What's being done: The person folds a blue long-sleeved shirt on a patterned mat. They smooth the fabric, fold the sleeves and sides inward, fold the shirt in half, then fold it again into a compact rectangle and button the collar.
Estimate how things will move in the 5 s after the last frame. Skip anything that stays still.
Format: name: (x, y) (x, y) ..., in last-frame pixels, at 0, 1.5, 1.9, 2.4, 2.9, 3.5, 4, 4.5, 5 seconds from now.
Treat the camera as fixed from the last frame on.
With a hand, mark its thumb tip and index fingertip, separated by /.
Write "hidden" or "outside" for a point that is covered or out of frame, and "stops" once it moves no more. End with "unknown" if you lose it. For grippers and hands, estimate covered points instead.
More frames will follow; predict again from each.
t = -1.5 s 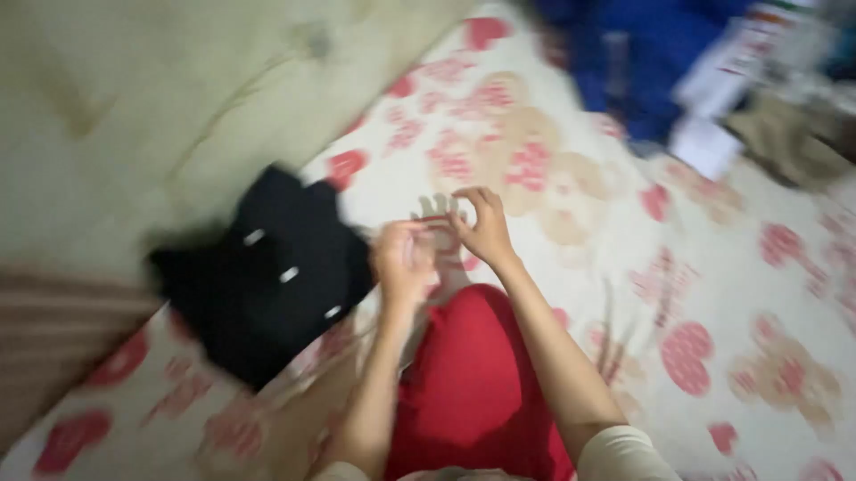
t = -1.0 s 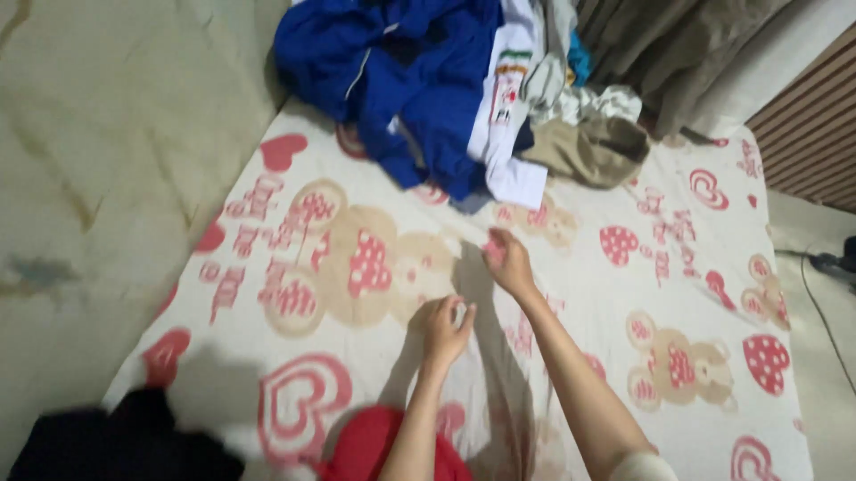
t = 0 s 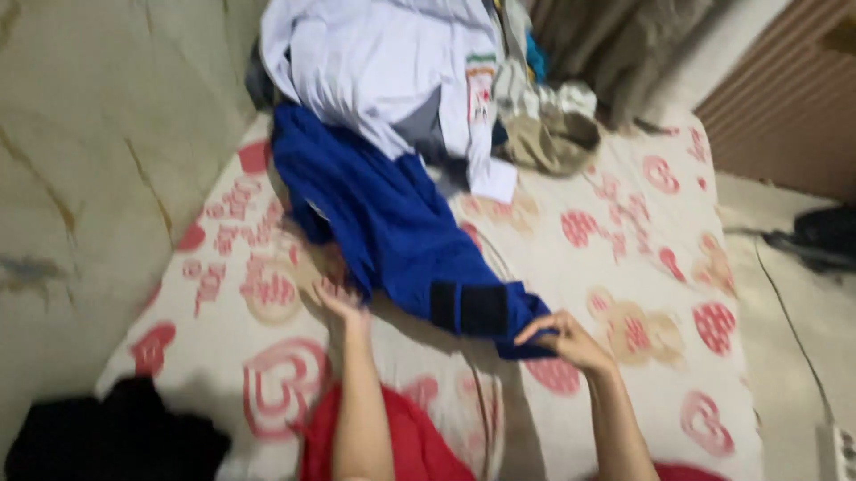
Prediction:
blue long-sleeved shirt: (395, 227) (517, 400) (567, 430) (547, 378) (538, 371) (539, 377) (571, 397) (538, 379) (532, 374)
white wire clothes hanger: hidden (640, 454) outside (617, 429) (601, 435) (656, 465) (631, 456) (609, 478) (567, 439)
left hand: (311, 280)/(324, 273) outside/(611, 426) (566, 427)/(563, 396) (513, 359)/(524, 356) (481, 353)/(483, 319) (474, 364)/(491, 350) (510, 396)/(530, 382) (444, 367)/(454, 353) (479, 365)/(442, 345)
right hand: (533, 345)/(516, 339) (618, 437)/(647, 389) (719, 465)/(760, 463) (603, 421)/(622, 432) (585, 416)/(585, 420) (613, 420)/(633, 453) (594, 419)/(616, 443) (607, 454)/(609, 476) (582, 439)/(566, 445)

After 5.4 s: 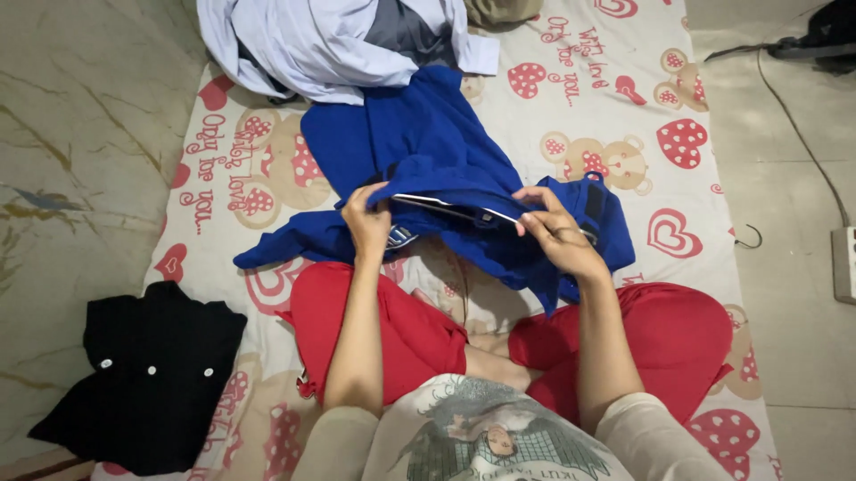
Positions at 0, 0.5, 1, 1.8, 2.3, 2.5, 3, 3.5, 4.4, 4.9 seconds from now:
blue long-sleeved shirt: (435, 180) (425, 187) (403, 195) (431, 195) (472, 172) (490, 144) (501, 152) (483, 204) (540, 113) (532, 175)
white wire clothes hanger: (461, 210) (459, 161) (374, 181) hidden hidden hidden hidden hidden hidden hidden
left hand: (385, 193)/(388, 184) (476, 221)/(459, 221) (480, 244)/(458, 219) (453, 261)/(459, 213) (444, 230)/(413, 159) (448, 223)/(432, 157) (428, 219)/(424, 211) (499, 383)/(498, 375) (384, 137)/(352, 125) (358, 263)/(355, 266)
right hand: (524, 215)/(519, 234) (552, 163)/(526, 194) (371, 129)/(373, 153) (523, 272)/(540, 256) (662, 106)/(678, 98) (698, 79)/(710, 46) (711, 99)/(700, 85) (612, 211)/(610, 211) (595, 188)/(644, 159) (694, 288)/(701, 280)

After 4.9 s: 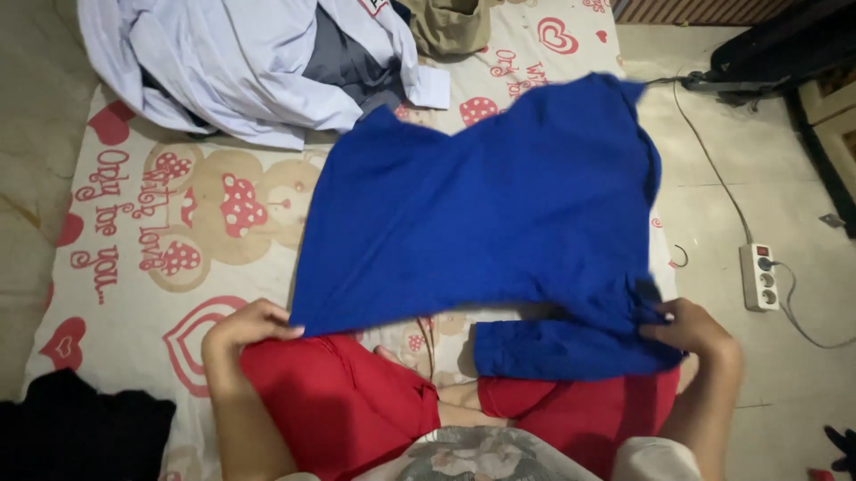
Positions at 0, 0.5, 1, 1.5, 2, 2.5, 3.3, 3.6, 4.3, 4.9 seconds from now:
blue long-sleeved shirt: (488, 220) (483, 232) (492, 245) (488, 200) (457, 188) (452, 218) (465, 220) (464, 210) (485, 206) (505, 191)
left hand: (306, 326)/(302, 329) (371, 144)/(373, 132) (410, 176)/(389, 176) (374, 156)/(364, 154) (338, 130)/(329, 85) (522, 322)/(531, 284) (590, 176)/(604, 166) (583, 152)/(595, 126) (621, 150)/(618, 137) (620, 131)/(637, 119)
right hand: (644, 327)/(648, 315) (568, 131)/(572, 114) (554, 132)/(581, 134) (611, 105)/(629, 98) (573, 76)/(615, 43) (597, 238)/(620, 243) (620, 228)/(631, 242) (631, 235)/(638, 239) (623, 267)/(638, 282) (629, 256)/(682, 228)

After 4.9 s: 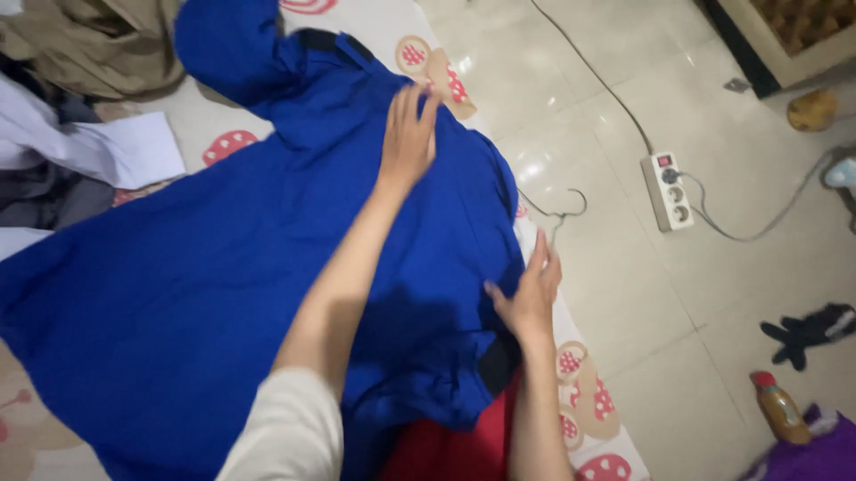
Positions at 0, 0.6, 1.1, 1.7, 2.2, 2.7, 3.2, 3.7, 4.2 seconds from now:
blue long-sleeved shirt: (294, 274) (324, 285) (313, 275) (310, 273) (301, 275) (291, 284) (310, 292) (293, 319) (310, 312)
left hand: (426, 118)/(437, 97) (320, 166)/(324, 134) (235, 182)/(211, 150) (135, 202)/(127, 200) (82, 215)/(76, 214) (58, 350)/(17, 331) (195, 431)/(119, 439) outside/(145, 466) (202, 475)/(178, 473)
right hand: (485, 285)/(534, 232) (362, 145)/(387, 101) (266, 196)/(264, 153) (320, 132)/(289, 94) (312, 154)/(271, 115) (347, 197)/(359, 165) (421, 268)/(457, 238) (471, 311)/(511, 274) (490, 338)/(525, 295)

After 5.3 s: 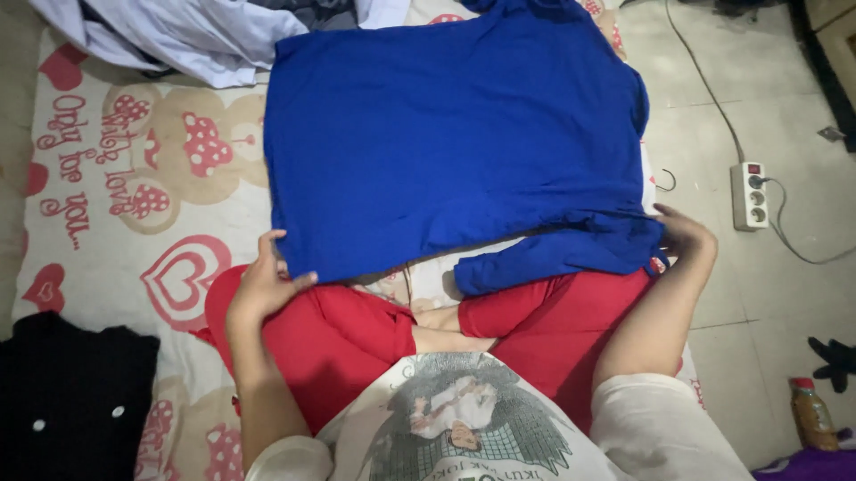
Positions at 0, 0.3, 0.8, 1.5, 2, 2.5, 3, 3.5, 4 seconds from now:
blue long-sleeved shirt: (461, 140) (464, 139) (457, 104) (460, 104) (467, 107) (454, 113) (460, 101) stops
left hand: (315, 279)/(287, 237) (307, 268)/(311, 249) (301, 159)/(288, 162) (503, 194)/(495, 182) (525, 16)/outside (532, 130)/(514, 128) (471, 153)/(451, 145) (303, 149)/(271, 147) (316, 169)/(304, 186)
right hand: (639, 217)/(653, 204) (649, 194)/(660, 170) (620, 113)/(628, 120) (584, 147)/(626, 97) (590, 126)/(638, 101) (603, 125)/(618, 136) (614, 130)/(629, 142) (590, 138)/(612, 112) (491, 153)/(508, 126)

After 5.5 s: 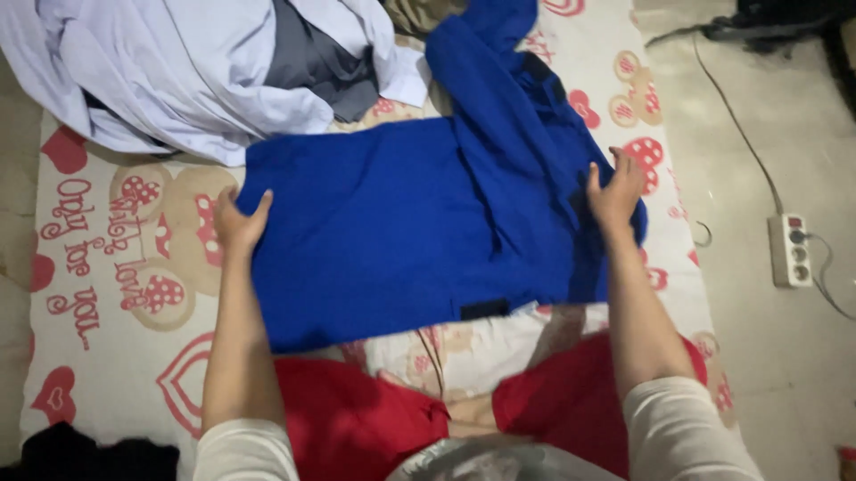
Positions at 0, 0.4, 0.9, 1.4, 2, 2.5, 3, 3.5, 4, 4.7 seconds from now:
blue long-sleeved shirt: (441, 220) (431, 214) (423, 207) (437, 213) (454, 214) (465, 201) (456, 198) (449, 213) (465, 214) (443, 223)
left hand: (271, 193)/(236, 189) (282, 143)/(266, 139) (252, 137)/(249, 139) (476, 177)/(464, 167) (497, 36)/(469, 23) (486, 26)/(455, 9) outside (510, 14)/(488, 5) (399, 191)/(415, 157) (352, 281)/(347, 262)
right hand: (591, 165)/(611, 147) (546, 121)/(572, 105) (556, 113)/(576, 109) (550, 204)/(584, 181) (561, 211)/(591, 206) (567, 204)/(602, 183) (577, 187)/(584, 189) (568, 195)/(583, 203) (580, 225)/(609, 200) (595, 244)/(580, 249)

